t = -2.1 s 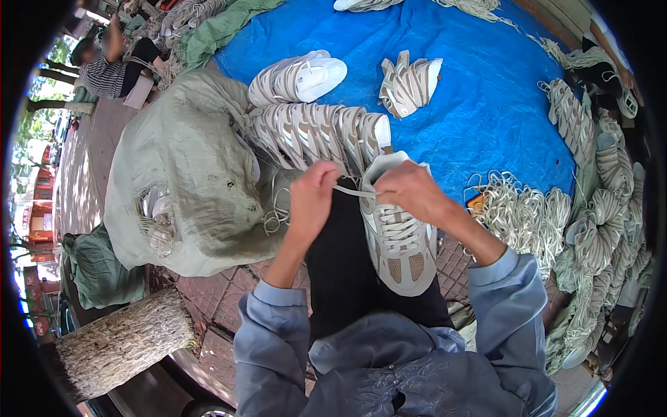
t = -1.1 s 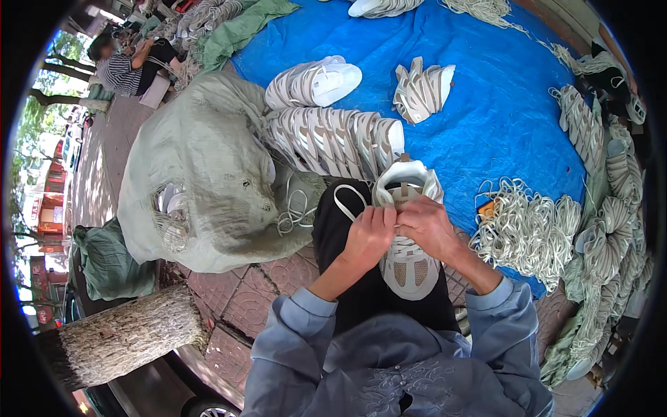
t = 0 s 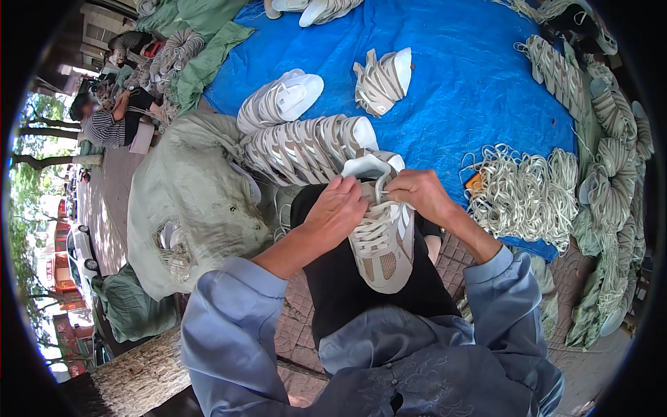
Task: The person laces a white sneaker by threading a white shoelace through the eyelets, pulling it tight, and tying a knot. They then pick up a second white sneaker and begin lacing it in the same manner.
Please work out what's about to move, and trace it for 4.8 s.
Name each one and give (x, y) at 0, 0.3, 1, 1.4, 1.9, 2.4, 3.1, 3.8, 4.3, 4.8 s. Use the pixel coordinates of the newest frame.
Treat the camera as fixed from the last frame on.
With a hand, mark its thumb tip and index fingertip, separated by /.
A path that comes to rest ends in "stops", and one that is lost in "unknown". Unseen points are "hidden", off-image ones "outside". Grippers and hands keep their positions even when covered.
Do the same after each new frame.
white and beige sneaker: (379, 227) (382, 225) (381, 226) (379, 224) (379, 218) (379, 209) (311, 166) (345, 282) (310, 284) (310, 284)
white and beige sneaker: (390, 162) (390, 162) (390, 162) (390, 162) (390, 162) (386, 184) (434, 129) (401, 126) (359, 138) (253, 136)
white shoelace: (373, 223) (376, 221) (377, 228) (375, 224) (367, 213) (372, 227) (243, 186) (310, 274) (285, 270) (285, 270)
left hand: (357, 207)/(359, 202) (364, 192)/(364, 189) (379, 195)/(382, 194) (375, 193)/(373, 194) (320, 218)/(320, 214) (376, 208)/(367, 190) (260, 175)/(273, 168) (326, 259)/(328, 255) (262, 164)/(272, 125) (191, 48)/(251, 28)
right hand: (392, 196)/(389, 190) (396, 196)/(399, 196) (389, 196)/(394, 193) (391, 197)/(392, 192) (414, 177)/(408, 174) (396, 179)/(402, 156) (450, 89)/(447, 88) (373, 73)/(370, 68) (309, 78)/(291, 65) (368, 85)/(351, 91)

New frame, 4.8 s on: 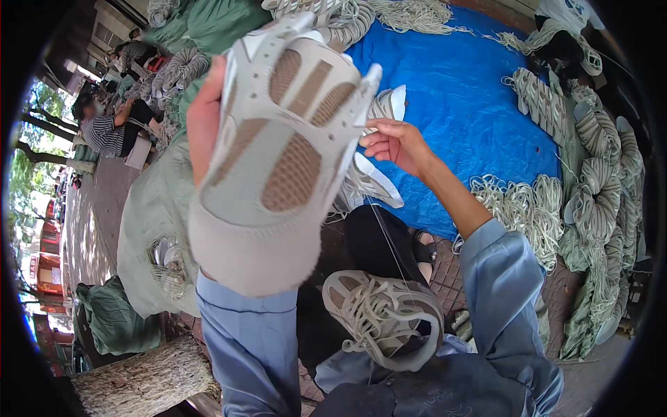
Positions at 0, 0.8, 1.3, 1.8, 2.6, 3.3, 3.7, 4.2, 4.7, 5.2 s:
white and beige sneaker: (381, 317) (433, 135) (419, 223) stops
white and beige sneaker: (279, 156) (239, 217) (362, 251) (369, 253) (377, 232) (378, 238) (358, 245) (360, 244) stops
white shoelace: (375, 316) (426, 111) (425, 222) stops
white shoelace: hidden hidden hidden hidden (454, 197) (398, 171) (364, 253) (372, 263) (375, 261) (377, 260)
left hand: (239, 66)/(289, 59) (174, 192)/(215, 142) (327, 254)/(335, 246) (349, 241)/(347, 219) (367, 239)/(356, 217) (365, 235)/(362, 213) (361, 276)/(359, 260) (383, 297)/(372, 273) (397, 305)/(387, 274) (397, 306)/(390, 275)
right hand: (373, 120)/(356, 125) (425, 171)/(417, 169) (396, 228)/(391, 212) (386, 257)/(386, 231) (444, 208)/(444, 207) (401, 168)/(394, 163) (374, 254)/(372, 251) (381, 262)/(380, 259) (388, 259)/(389, 257) (387, 259)/(387, 255)

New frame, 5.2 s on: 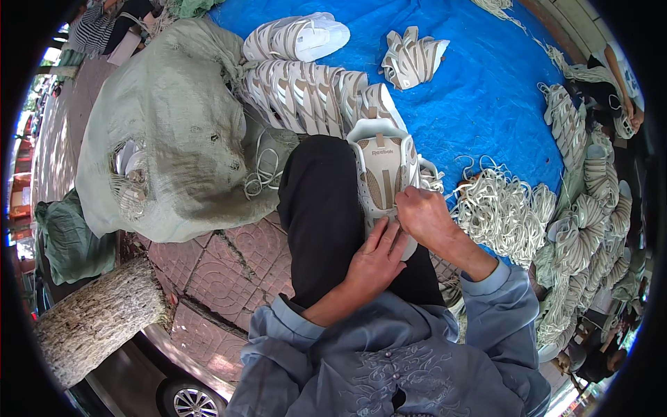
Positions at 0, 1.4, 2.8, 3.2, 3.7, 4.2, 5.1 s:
white shoelace: (392, 211) (385, 212) (386, 209) (387, 208) (366, 207) (367, 209) (365, 203)
left hand: (400, 267)/(405, 232) (392, 252)/(395, 231) (373, 210)/(369, 206) (378, 209)/(380, 206) (121, 193)/(123, 185) (143, 196)/(143, 195) (103, 233)/(104, 229)
right hand: (404, 212)/(406, 208) (392, 207)/(394, 207) (400, 210)/(395, 185) (398, 209)/(393, 183) (416, 209)/(412, 187) (460, 205)/(454, 191) (457, 133)/(453, 135)

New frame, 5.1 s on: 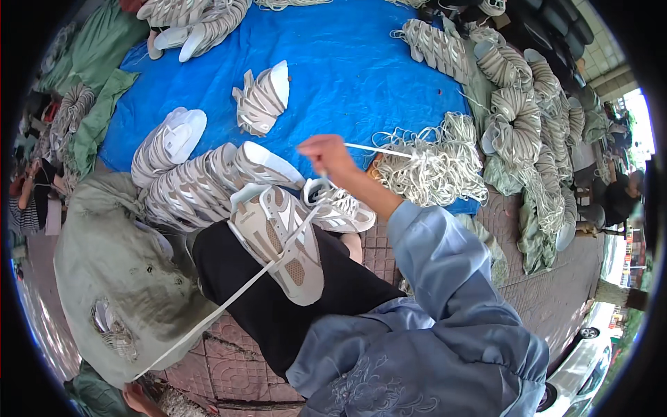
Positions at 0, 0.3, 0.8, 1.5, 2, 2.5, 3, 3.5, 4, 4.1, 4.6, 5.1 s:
white shoelace: (283, 252) (278, 254) (349, 228) (334, 204) (352, 206) (340, 213) (294, 246) (304, 240) (331, 214) (328, 225) (352, 166) (307, 224)
pile of white shoelaces: (432, 165) (432, 165) (432, 165) (421, 178) (437, 176) (440, 176) (440, 176) (440, 176) (440, 176) (440, 176) (440, 174) (432, 181)
left hand: (123, 383)/(122, 380) (126, 316)/(122, 310) (330, 222)/(335, 212) (308, 221)/(307, 210) (309, 217)/(313, 205) (315, 211)/(320, 200) (246, 261)/(240, 242) (264, 279)/(265, 267) (302, 247)/(284, 209) (349, 222)/(329, 177) (250, 161)/(276, 162) (95, 231)/(103, 227)
right hand: (302, 152)/(301, 156) (266, 203)/(262, 197) (386, 180)/(372, 171) (473, 152)/(472, 160) (442, 170)/(452, 151) (388, 199)/(382, 192) (346, 241)/(338, 234) (417, 177)/(416, 178) (345, 186)/(345, 180) (344, 210)/(343, 202) (436, 195)/(438, 172) (442, 186)/(439, 182)

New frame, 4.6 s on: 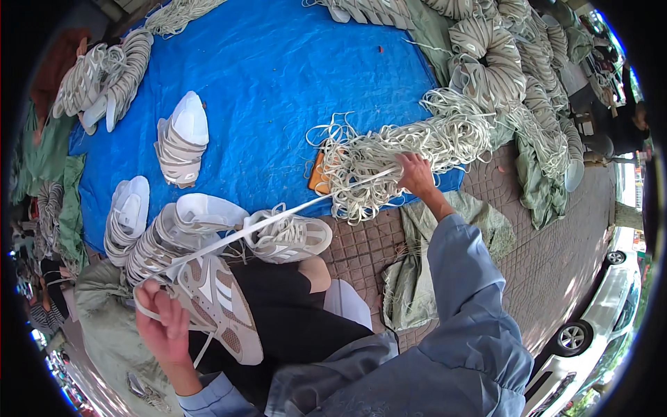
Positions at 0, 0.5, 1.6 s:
white shoelace: (242, 234) (259, 264) (244, 277)
left hand: (137, 291)/(153, 285) (93, 355)/(95, 352) (109, 344)/(111, 335)
right hand: (400, 183)/(396, 156) (411, 164)/(407, 160) (443, 163)/(441, 163)

